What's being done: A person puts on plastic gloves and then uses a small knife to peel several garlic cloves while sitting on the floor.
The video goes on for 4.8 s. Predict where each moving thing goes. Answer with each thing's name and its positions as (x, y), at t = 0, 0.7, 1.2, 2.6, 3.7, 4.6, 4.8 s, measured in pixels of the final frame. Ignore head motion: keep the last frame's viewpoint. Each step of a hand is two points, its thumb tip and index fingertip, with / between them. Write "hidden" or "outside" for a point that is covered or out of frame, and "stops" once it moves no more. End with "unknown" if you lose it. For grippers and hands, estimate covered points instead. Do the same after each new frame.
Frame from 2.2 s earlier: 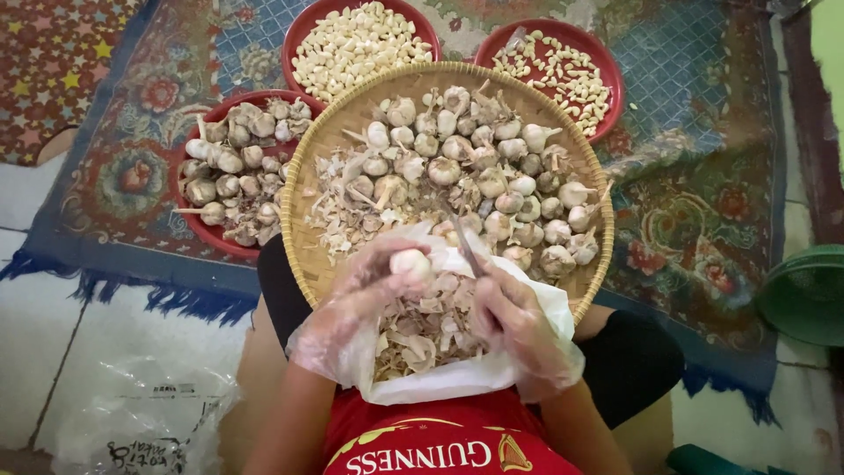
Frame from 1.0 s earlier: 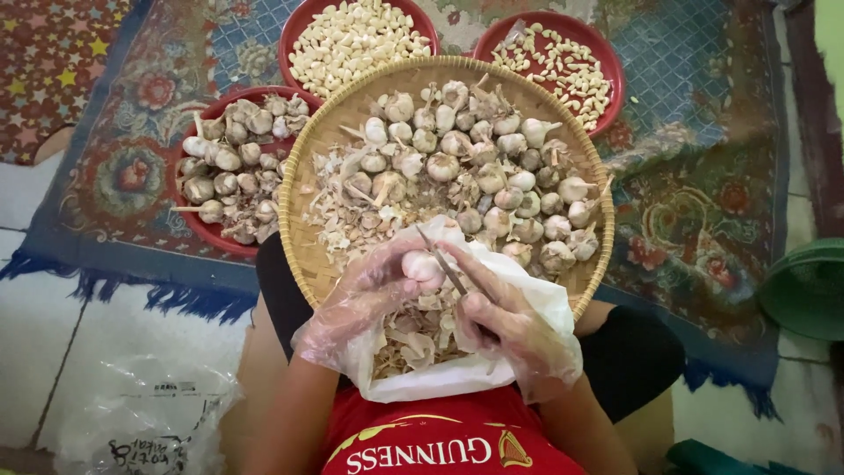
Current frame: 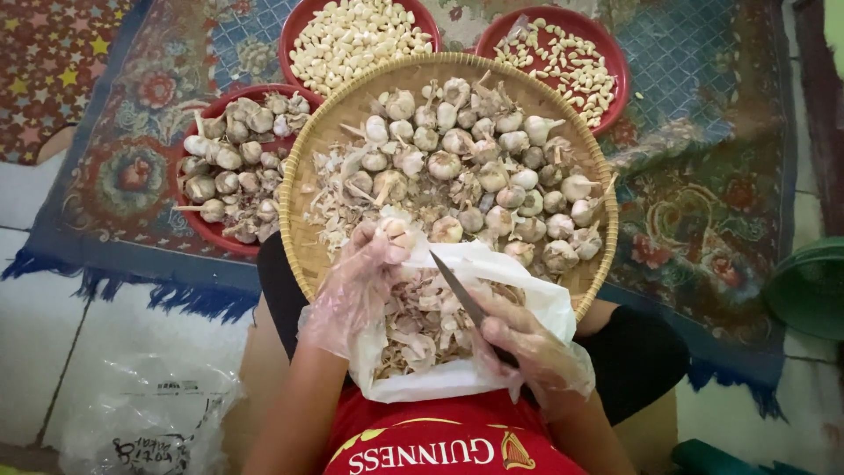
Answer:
small knife: (468, 303) (450, 277) (442, 280) (441, 264) stops
pinkish-white garlic bulb: (396, 240) (393, 242) (416, 260) (414, 241) stops
left hand: (385, 245)/(386, 225) (403, 263)/(394, 224) (431, 282)/(424, 238) (419, 263)/(414, 223) (430, 255)/(404, 238) (434, 261)/(400, 233) (437, 264)/(405, 235)
right hand: (485, 325)/(451, 290) (472, 314)/(455, 275) (458, 308)/(446, 249) (451, 287)/(439, 240) (457, 280)/(443, 235) stops

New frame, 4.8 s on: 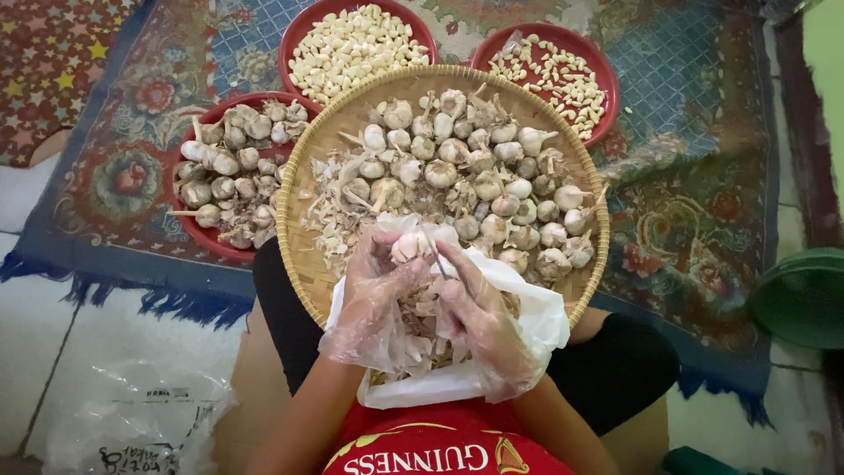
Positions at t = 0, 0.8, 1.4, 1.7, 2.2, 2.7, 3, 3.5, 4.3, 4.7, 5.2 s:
small knife: (442, 270) (458, 260) (454, 255) (443, 266) (473, 264) (451, 282) (449, 284) (450, 279) (454, 281) (455, 275) (470, 271)
pinkish-white garlic bulb: (411, 248) (423, 254) (418, 251) (416, 249) (405, 244) (397, 236) (393, 238) (399, 243) (389, 241) (401, 246) (414, 255)
left hand: (434, 268)/(403, 239) (426, 278)/(419, 240) (430, 274)/(411, 230) (432, 275)/(405, 233) (401, 253)/(400, 237) (400, 258)/(389, 217) (408, 263)/(393, 219) (413, 272)/(399, 227) (408, 266)/(390, 226) (419, 274)/(401, 229) (431, 280)/(422, 238)
right hand: (448, 281)/(437, 239) (465, 278)/(441, 251) (465, 274)/(443, 242) (450, 282)/(436, 238) (482, 274)/(455, 252) (465, 311)/(445, 275) (464, 317)/(446, 280) (467, 311)/(449, 267) (471, 307)/(455, 273) (471, 308)/(455, 257) (471, 279)/(458, 243)

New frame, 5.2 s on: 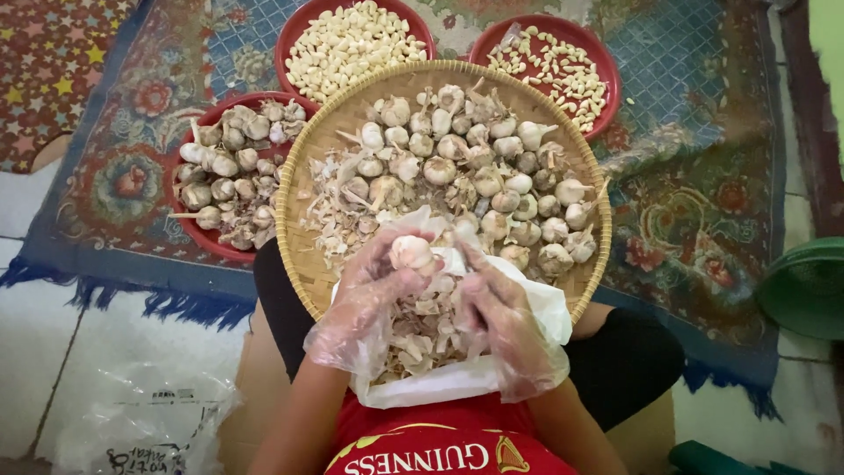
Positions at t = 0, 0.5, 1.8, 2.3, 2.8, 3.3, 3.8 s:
small knife: (468, 270) (457, 295) (438, 289) (462, 287) (436, 267) (432, 274) (421, 274)
pinkish-white garlic bulb: (411, 255) (399, 243) (381, 233) (380, 235) (402, 247) (405, 253) (397, 263)
left hand: (428, 280)/(419, 237) (397, 254)/(398, 224) (379, 239)/(377, 216) (375, 240)/(372, 218) (402, 246)/(389, 249) (390, 226)/(416, 245) (423, 296)/(426, 242)
right hand: (469, 278)/(456, 242) (468, 317)/(441, 277) (445, 318)/(430, 276) (453, 308)/(443, 263) (441, 294)/(429, 244) (445, 290)/(431, 240) (438, 301)/(416, 251)

